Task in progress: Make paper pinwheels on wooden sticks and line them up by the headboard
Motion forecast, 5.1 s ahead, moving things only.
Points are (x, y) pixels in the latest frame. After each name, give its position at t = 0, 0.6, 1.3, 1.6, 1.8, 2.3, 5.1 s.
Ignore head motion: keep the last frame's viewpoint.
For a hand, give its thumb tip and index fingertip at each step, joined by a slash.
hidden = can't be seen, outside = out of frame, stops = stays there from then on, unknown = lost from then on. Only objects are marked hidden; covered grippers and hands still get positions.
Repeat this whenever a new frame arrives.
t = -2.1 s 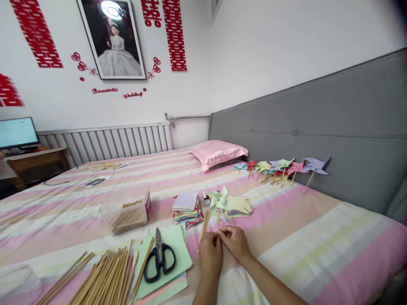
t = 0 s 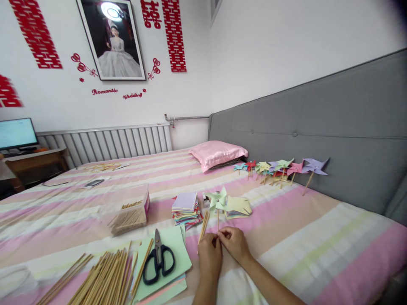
light green paper pinwheel on a wooden stick: (219, 200) (219, 199) (219, 200) (219, 200) (219, 200) (218, 202) (288, 167)
left hand: (218, 235)/(220, 239) (219, 235)/(220, 238) (218, 235)/(219, 240) (218, 235)/(220, 239) (217, 234)/(220, 239) (216, 235)/(221, 239) (198, 197)/(197, 201)
right hand: (220, 232)/(217, 235) (219, 232)/(217, 236) (219, 231)/(217, 236) (219, 231)/(215, 233) (218, 230)/(216, 233) (218, 229)/(217, 233) (232, 191)/(229, 188)

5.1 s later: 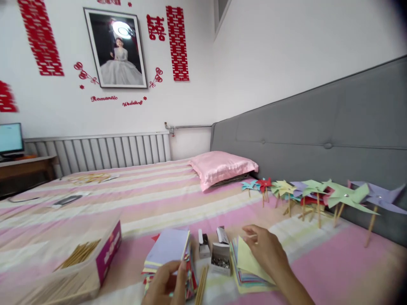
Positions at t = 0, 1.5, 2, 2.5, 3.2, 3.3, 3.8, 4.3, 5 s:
pale yellow paper square with diagonal slits: (252, 258) (244, 220) (204, 265) (198, 278) (202, 283) (201, 278) (202, 288) (202, 292) (204, 289)
right hand: (247, 235)/(241, 229) (254, 215)/(248, 214) (213, 243)/(203, 247) (211, 248)/(200, 242) (222, 298)/outside (222, 294)/(215, 303) (221, 296)/outside outside (214, 289)/(214, 295)

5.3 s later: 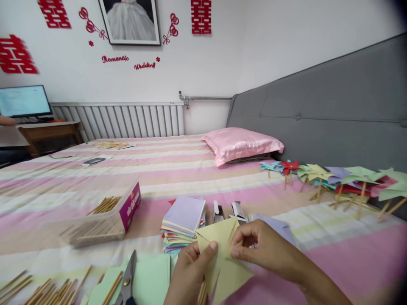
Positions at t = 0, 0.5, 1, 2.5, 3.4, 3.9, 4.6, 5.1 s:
pale yellow paper square with diagonal slits: (223, 257) (225, 257) (226, 257) (228, 248) (224, 248) (224, 250) (197, 237) (205, 241)
left hand: (218, 240)/(228, 239) (221, 244)/(232, 239) (228, 253)/(232, 241) (223, 243)/(226, 230) (223, 244)/(224, 230) (225, 246)/(224, 233) (196, 234)/(192, 223) (207, 237)/(202, 224)
right hand: (232, 253)/(233, 258) (234, 254)/(233, 260) (235, 254)/(236, 259) (230, 242)/(225, 210) (226, 240)/(220, 212) (226, 242)/(219, 215) (226, 254)/(209, 238) (221, 256)/(215, 258)

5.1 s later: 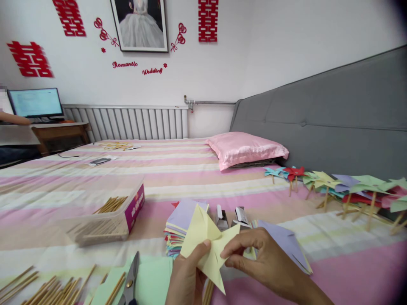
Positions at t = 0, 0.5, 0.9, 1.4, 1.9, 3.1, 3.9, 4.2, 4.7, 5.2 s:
pale yellow paper square with diagonal slits: (210, 244) (212, 244) (214, 243) (217, 243) (217, 244) (224, 246) (232, 269) (228, 264) (207, 244) (206, 244)
left hand: (212, 240)/(206, 227) (216, 239)/(212, 229) (216, 239)/(214, 235) (219, 240)/(218, 237) (220, 241)/(218, 237) (222, 243)/(223, 234) (238, 269)/(239, 263) (232, 259)/(234, 253) (210, 239)/(209, 236) (207, 241)/(204, 229)
right hand: (226, 260)/(221, 261) (221, 244)/(224, 254) (222, 241)/(228, 248) (223, 242)/(231, 249) (224, 244)/(232, 249) (228, 237)/(230, 212) (237, 270)/(226, 230) (234, 257)/(226, 217) (242, 223)/(239, 212) (222, 270)/(209, 266)

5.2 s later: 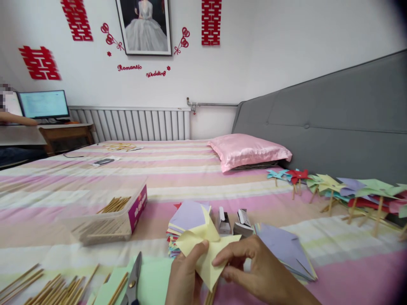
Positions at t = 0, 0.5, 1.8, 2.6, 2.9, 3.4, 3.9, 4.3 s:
pale yellow paper square with diagonal slits: (209, 246) (211, 246) (214, 239) (218, 245) (222, 247) (232, 266) (228, 262) (204, 247)
left hand: (210, 242)/(207, 230) (214, 239)/(213, 232) (219, 242)/(219, 245) (221, 241)/(219, 233) (224, 244)/(224, 238) (236, 261)/(229, 269) (227, 258)/(222, 265) (205, 241)/(204, 242)
right hand: (225, 272)/(212, 268) (217, 269)/(217, 270) (220, 243)/(224, 253) (223, 241)/(226, 216) (227, 238)/(229, 216) (234, 266)/(226, 226) (229, 257)/(226, 217) (232, 281)/(216, 270)

